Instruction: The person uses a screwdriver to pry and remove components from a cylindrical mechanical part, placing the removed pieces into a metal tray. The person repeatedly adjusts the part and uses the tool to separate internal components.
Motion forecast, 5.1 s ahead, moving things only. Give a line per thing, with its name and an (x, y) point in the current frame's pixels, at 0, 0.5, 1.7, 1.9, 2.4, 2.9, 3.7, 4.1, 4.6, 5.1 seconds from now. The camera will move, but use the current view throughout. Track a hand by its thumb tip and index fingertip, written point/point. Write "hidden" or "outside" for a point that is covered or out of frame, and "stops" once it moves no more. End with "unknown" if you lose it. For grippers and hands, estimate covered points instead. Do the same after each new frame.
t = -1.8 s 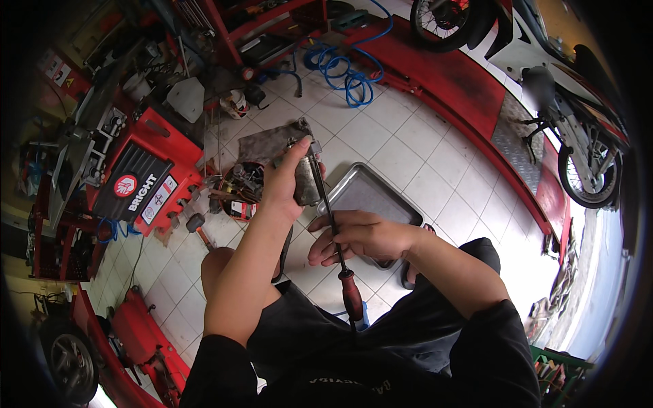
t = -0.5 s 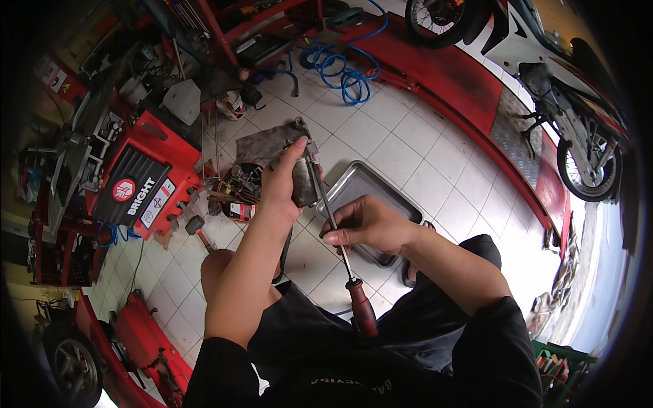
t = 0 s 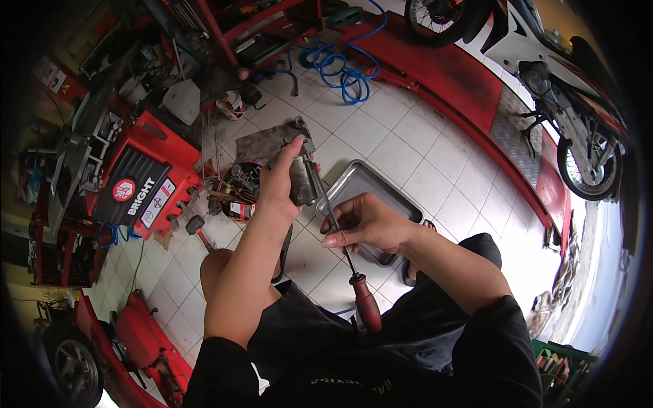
cylindrical starter motor housing: (303, 182) (302, 180) (275, 175) (271, 177) (261, 182) (264, 183) (279, 172) (305, 176) (297, 203) (332, 208)
long red-handled screwdriver: (346, 253) (344, 248) (362, 263) (362, 264) (360, 266) (365, 263) (379, 132) (377, 168) (396, 206) (366, 190)
metal motor end cap: (305, 149) (303, 149) (270, 147) (266, 147) (256, 155) (259, 155) (276, 139) (332, 175) (306, 199) (339, 205)
left hand: (297, 138)/(300, 146) (296, 137)/(298, 145) (258, 133)/(272, 145) (253, 136)/(267, 147) (245, 140)/(259, 149) (246, 140)/(262, 149) (268, 130)/(279, 140) (341, 187)/(314, 161) (317, 210)/(306, 182) (356, 223)/(339, 153)
right hand: (328, 239)/(327, 234) (335, 239)/(330, 234) (361, 245)/(367, 227) (359, 247)/(368, 227) (355, 256)/(356, 225) (356, 255)/(351, 223) (366, 141)/(358, 148) (369, 186)/(364, 186) (410, 213)/(407, 204) (357, 245)/(373, 192)

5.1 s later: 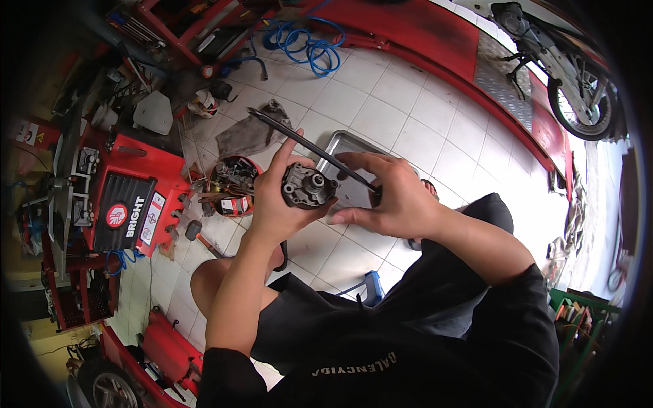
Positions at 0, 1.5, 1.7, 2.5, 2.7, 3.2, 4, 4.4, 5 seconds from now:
cylindrical starter motor housing: (305, 189) (344, 232) (318, 194) (233, 179) (235, 180) (231, 180) (235, 164) (249, 161) (260, 159)
long red-handled screwdriver: (337, 163) (336, 189) (377, 125) (341, 199) (340, 198) (339, 199) (350, 178) (345, 246) (359, 253)
metal motor end cap: (312, 185) (357, 216) (315, 169) (217, 159) (219, 161) (216, 162) (239, 155) (254, 153) (264, 151)
left hand: (335, 200)/(300, 130) (321, 179)/(376, 196) (270, 147)/(334, 154) (228, 152)/(219, 139) (233, 157)/(220, 143) (232, 158)/(215, 143) (259, 156)/(239, 143) (269, 162)/(255, 138) (281, 160)/(268, 138)
right hand: (336, 225)/(346, 164) (377, 244)/(343, 198) (368, 172)/(359, 136) (360, 208)/(357, 224) (359, 207)/(360, 225) (359, 210)/(365, 228) (367, 188)/(367, 185) (344, 243)/(338, 247) (346, 246)/(331, 258)

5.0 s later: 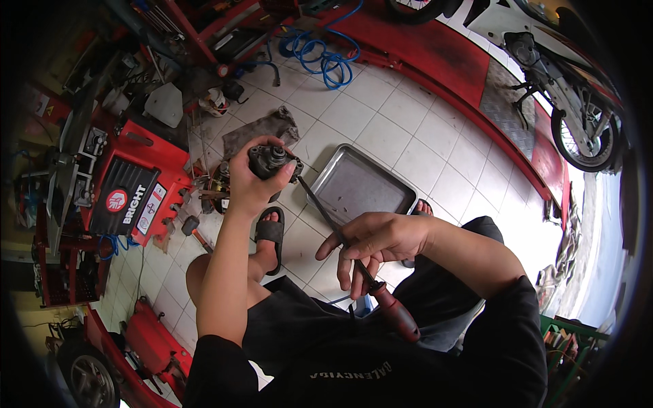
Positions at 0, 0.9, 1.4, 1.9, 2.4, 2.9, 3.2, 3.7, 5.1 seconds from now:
cylindrical starter motor housing: (270, 163) (275, 163) (284, 162) (286, 159) (292, 183) (323, 214) (321, 211) (295, 190) (270, 176)
long red-handled screwdriver: (357, 261) (367, 236) (379, 238) (375, 235) (370, 197) (370, 186) (378, 181) (359, 163) (353, 196)
metal motor end cap: (276, 156) (281, 155) (293, 156) (294, 153) (295, 156) (331, 187) (327, 186) (295, 163) (274, 151)
left hand: (292, 166)/(280, 144) (298, 164)/(286, 146) (308, 167)/(298, 146) (313, 159)/(298, 144) (293, 145)/(294, 149) (325, 169)/(336, 178) (324, 168)/(333, 179) (285, 146)/(301, 159) (263, 136)/(263, 140)
right hand: (346, 253)/(330, 264) (346, 234)/(335, 229) (356, 236)/(348, 230) (357, 241)/(355, 224) (354, 208)/(359, 203) (346, 195)/(346, 179) (349, 196)/(347, 179) (347, 182)/(352, 179) (361, 210)/(364, 206)

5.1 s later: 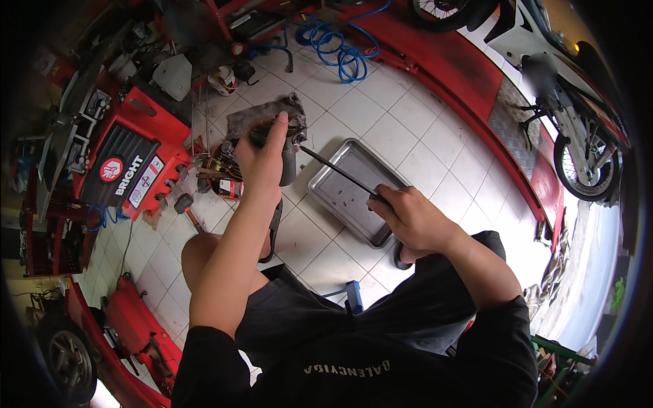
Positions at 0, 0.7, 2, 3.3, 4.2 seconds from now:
cylindrical starter motor housing: (285, 158) (286, 159) (275, 137) (300, 137) (303, 138)
long red-handled screwdriver: (367, 190) (368, 187) (372, 187) (358, 236) (377, 213)
metal motor end cap: (292, 133) (293, 134) (287, 126) (312, 131) (315, 133)
left hand: (283, 115)/(282, 120) (288, 115)/(282, 121) (299, 124)/(283, 122) (327, 134)/(313, 123) (333, 138)/(316, 127)
right hand: (374, 204)/(376, 201) (375, 201)/(378, 200) (386, 201)/(379, 201) (360, 244)/(350, 245) (373, 224)/(367, 217)

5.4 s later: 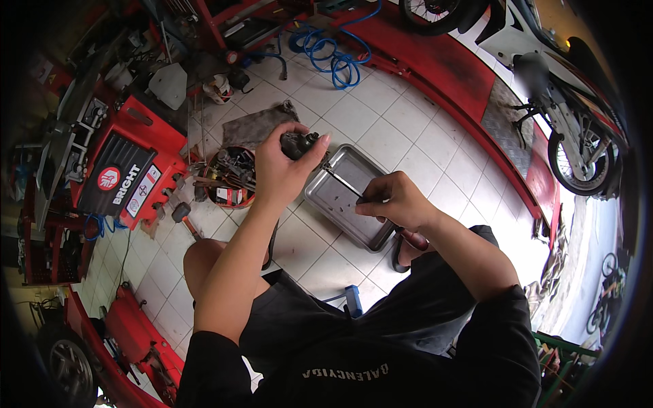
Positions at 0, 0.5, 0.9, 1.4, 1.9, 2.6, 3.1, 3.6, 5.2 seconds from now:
cylindrical starter motor housing: (297, 146) (322, 192) (315, 207) (314, 203) (314, 204) (312, 179) (302, 179) (304, 180) (279, 174)
long red-handled screwdriver: (375, 209) (389, 186) (400, 181) (396, 188) (399, 194) (381, 211) (398, 164) (387, 177) (383, 216)
metal motor end cap: (309, 140) (333, 167) hidden hidden hidden (317, 153) (304, 154) (309, 153) (370, 214)
left hand: (326, 140)/(310, 134) (325, 142)/(330, 160) (317, 154)/(333, 165) (321, 153)/(339, 163) (318, 156)/(335, 163) (306, 131)/(314, 150) (294, 130)/(307, 150) (303, 136)/(310, 148) (302, 175)/(257, 139)
right hand: (361, 211)/(365, 208) (352, 192)/(362, 170) (336, 196)/(343, 176) (341, 195)/(336, 174) (336, 194)/(335, 173) (358, 183)/(364, 192) (376, 121)/(370, 122) (363, 176)/(361, 190) (364, 212)/(375, 221)

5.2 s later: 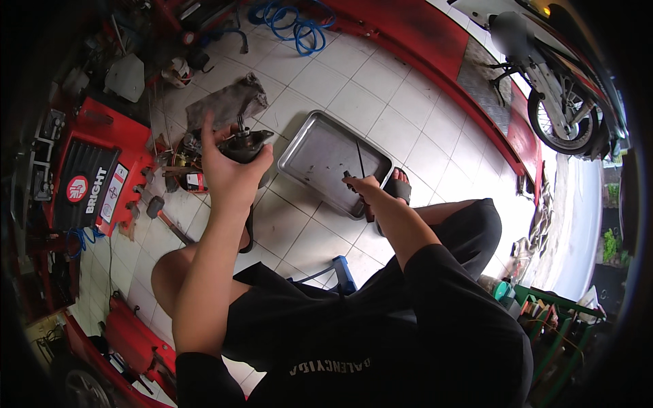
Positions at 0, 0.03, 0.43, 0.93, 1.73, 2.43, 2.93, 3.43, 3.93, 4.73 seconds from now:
cylindrical starter motor housing: (245, 149) (243, 148) (245, 136) (273, 131) (321, 159) (299, 146) (221, 132) (230, 120) (227, 116) (226, 126)
long red-handled screwdriver: (363, 182) (362, 185) (352, 193) (380, 163) (325, 171) (445, 151) (481, 113) (367, 172) (347, 198) (350, 198)
motor armature with shaft: (241, 126) (239, 126) (240, 115) (269, 110) (314, 124) (360, 141) (450, 79) (351, 169) (331, 183) (330, 188)
left hand: (270, 147)/(217, 115) (269, 146)/(219, 117) (269, 130)/(228, 108) (298, 131)/(251, 93) (333, 171)/(315, 92) (301, 151)/(298, 81) (241, 144)/(187, 85) (221, 98)/(214, 93) (226, 87)/(224, 85) (230, 96)/(227, 94)
right hand: (342, 179)/(354, 187) (341, 183)/(353, 191) (340, 182)/(343, 192) (364, 162)/(368, 169) (336, 172)/(342, 162) (411, 127)/(414, 148) (477, 86)/(475, 108) (356, 162)/(358, 173) (343, 185)/(339, 194) (343, 191)/(341, 195)

